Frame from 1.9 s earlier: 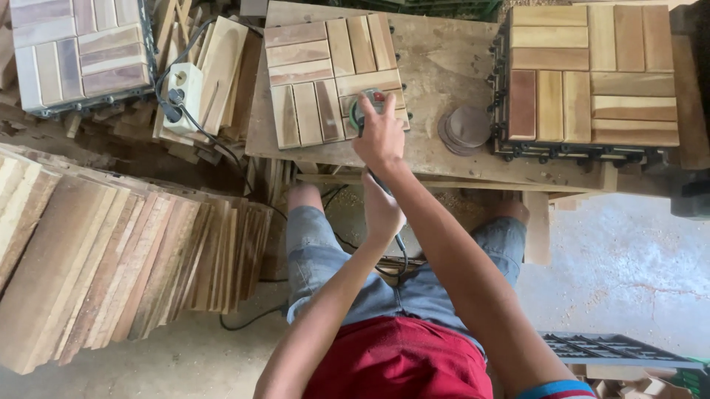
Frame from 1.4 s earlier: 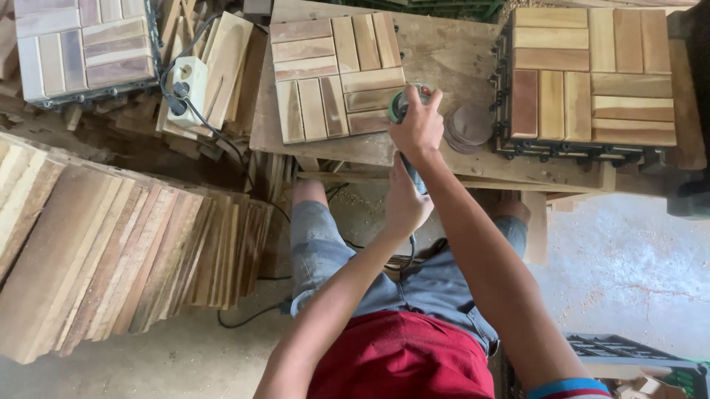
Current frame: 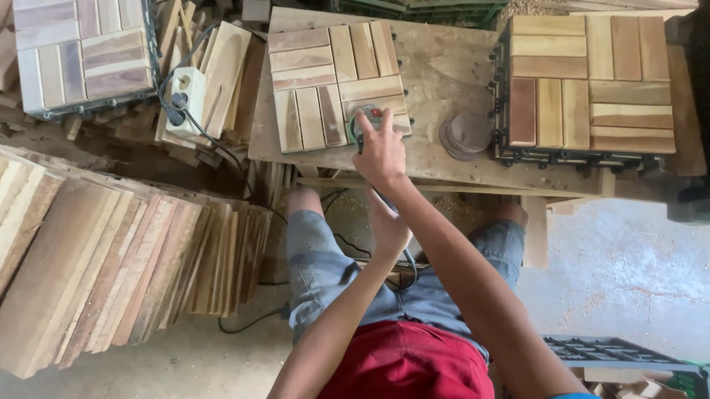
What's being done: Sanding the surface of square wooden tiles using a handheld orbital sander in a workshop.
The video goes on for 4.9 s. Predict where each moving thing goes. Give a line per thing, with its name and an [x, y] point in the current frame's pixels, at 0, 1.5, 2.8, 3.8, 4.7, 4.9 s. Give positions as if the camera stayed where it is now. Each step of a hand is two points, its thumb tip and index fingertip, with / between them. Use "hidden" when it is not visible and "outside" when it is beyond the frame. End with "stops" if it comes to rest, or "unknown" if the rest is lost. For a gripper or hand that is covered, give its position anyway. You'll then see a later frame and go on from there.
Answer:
corded handheld sander with green disc: [378, 164] [398, 152] [402, 146] [396, 148] [395, 149] [420, 146]
left hand: [408, 203]/[371, 178] [438, 183]/[391, 164] [417, 200]/[396, 162] [423, 199]/[391, 168] [421, 201]/[394, 170] [434, 204]/[410, 168]
right hand: [361, 155]/[359, 116] [380, 148]/[377, 108] [384, 141]/[398, 102] [376, 142]/[384, 102] [376, 142]/[387, 103] [404, 138]/[420, 100]

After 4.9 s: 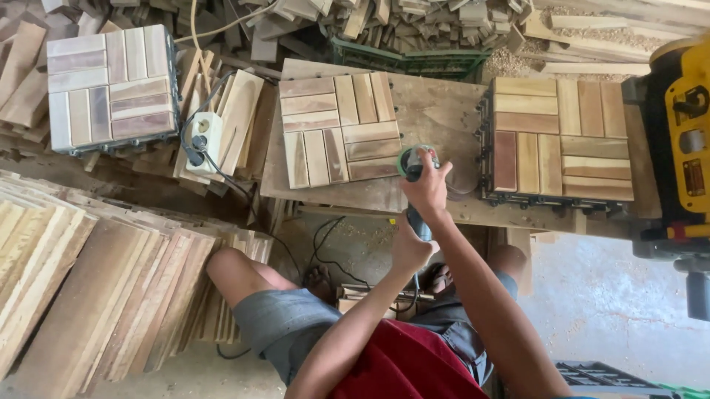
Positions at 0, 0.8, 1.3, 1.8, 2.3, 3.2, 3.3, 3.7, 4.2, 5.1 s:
corded handheld sander with green disc: [418, 193] [391, 182] [368, 174] [407, 166] [360, 170] [360, 170] [359, 168] [409, 158] [360, 159] [368, 148]
left hand: [430, 246]/[409, 212] [413, 231]/[388, 202] [399, 217]/[370, 194] [424, 215]/[401, 186] [395, 205]/[365, 193] [393, 202]/[364, 189] [393, 204]/[363, 189] [429, 208]/[406, 180] [394, 190]/[365, 178] [401, 177]/[373, 168]
right hand: [404, 185]/[418, 152] [375, 175]/[385, 143] [349, 170]/[355, 137] [394, 159]/[405, 126] [340, 168]/[341, 134] [341, 167]/[342, 133] [338, 167]/[339, 132] [394, 151]/[406, 119] [337, 155]/[340, 122] [348, 145]/[351, 112]

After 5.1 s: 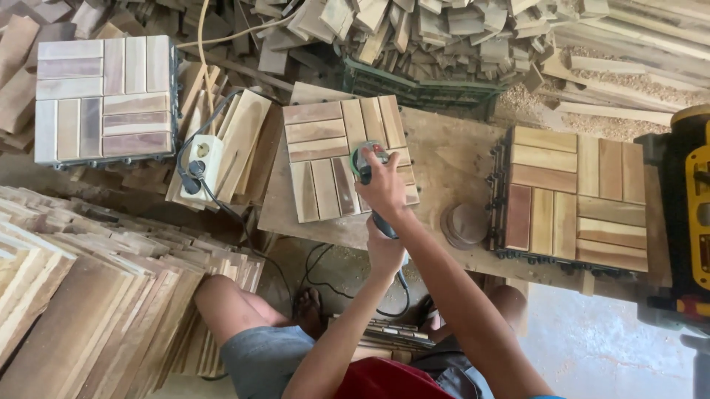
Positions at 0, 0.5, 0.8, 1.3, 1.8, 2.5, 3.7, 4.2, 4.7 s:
corded handheld sander with green disc: [378, 192] [426, 182] [397, 183] [425, 176] [381, 184] [374, 179] [418, 167] [431, 171] [397, 179]
left hand: [411, 229]/[381, 213] [444, 227]/[424, 204] [429, 221]/[400, 205] [445, 220]/[421, 196] [431, 214]/[399, 200] [418, 213]/[386, 201] [439, 208]/[415, 188] [445, 220]/[427, 194] [430, 216]/[399, 202]
right hand: [357, 186]/[362, 152] [411, 172]/[421, 140] [376, 178]/[383, 146] [408, 166]/[420, 134] [363, 181]/[361, 149] [354, 175]/[355, 141] [403, 156]/[414, 125] [415, 161]/[431, 131] [378, 174]/[383, 142]

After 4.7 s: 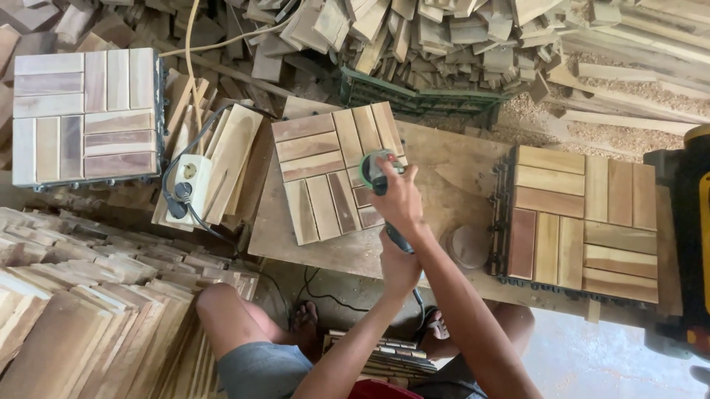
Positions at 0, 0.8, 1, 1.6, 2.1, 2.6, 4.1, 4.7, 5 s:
corded handheld sander with green disc: [392, 203] [421, 197] [393, 201] [418, 196] [376, 208] [412, 197] [394, 197] [394, 198] [365, 207]
left hand: [426, 246]/[394, 227] [438, 248]/[417, 218] [426, 245]/[395, 226] [444, 245]/[417, 221] [414, 248]/[383, 231] [430, 253]/[409, 219] [426, 242]/[394, 224] [417, 252]/[394, 221] [402, 240]/[371, 227]
right hand: [372, 197]/[378, 162] [405, 183]/[421, 149] [376, 193]/[380, 160] [401, 188]/[411, 153] [357, 204]/[357, 168] [395, 185]/[408, 152] [377, 189]/[382, 153] [377, 186]/[390, 153] [340, 217]/[363, 159]

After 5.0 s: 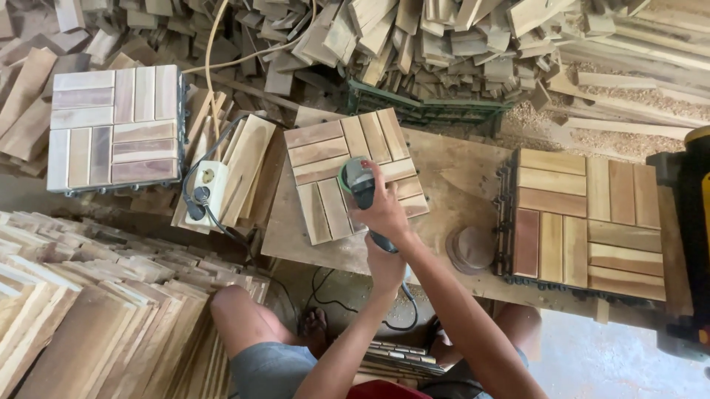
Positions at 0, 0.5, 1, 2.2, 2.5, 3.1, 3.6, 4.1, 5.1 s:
corded handheld sander with green disc: [373, 207] [422, 191] [374, 204] [431, 199] [420, 203] [393, 203] [421, 195] [431, 195] [425, 203]
left hand: [409, 238]/[379, 227] [450, 232]/[424, 218] [408, 243]/[392, 236] [447, 246]/[433, 239] [436, 249]/[426, 243] [420, 249]/[407, 238] [442, 243]/[431, 236] [445, 235]/[433, 229] [430, 250]/[419, 244]
right hand: [349, 217]/[370, 162] [408, 190]/[435, 153] [352, 211]/[380, 166] [417, 203]/[436, 191] [403, 206]/[425, 195] [376, 202]/[396, 192] [409, 200]/[430, 189] [420, 197]/[437, 185] [409, 209]/[430, 196]

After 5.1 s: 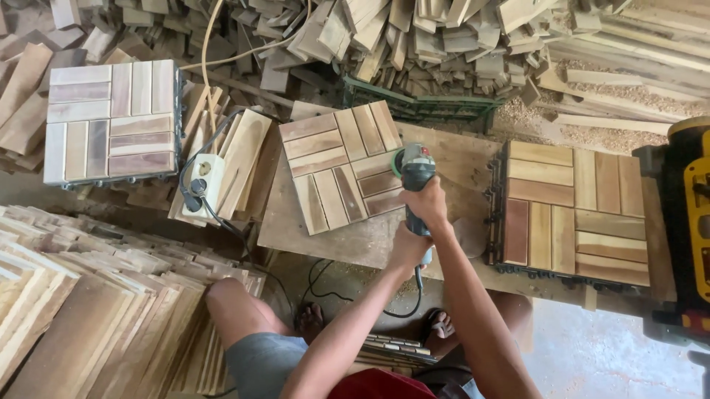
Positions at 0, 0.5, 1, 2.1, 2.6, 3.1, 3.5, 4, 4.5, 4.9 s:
corded handheld sander with green disc: [418, 193] [397, 205] [392, 207] [419, 214] [430, 218] [427, 227] [399, 235] [425, 229] [441, 222] [402, 223]
left hand: [424, 239]/[413, 234] [423, 240]/[411, 236] [423, 244]/[411, 239] [436, 259]/[425, 253] [447, 272]/[434, 256] [453, 277]/[439, 263] [457, 295]/[443, 279] [457, 277]/[442, 262] [455, 276]/[442, 258] [453, 284]/[441, 269]
right hand: [403, 198]/[423, 186] [380, 207]/[399, 192] [376, 219]/[394, 196] [402, 220]/[425, 204] [415, 220]/[438, 208] [411, 233]/[433, 219] [387, 249]/[404, 222] [410, 236]/[430, 219] [427, 225]/[449, 214] [387, 233]/[407, 208]

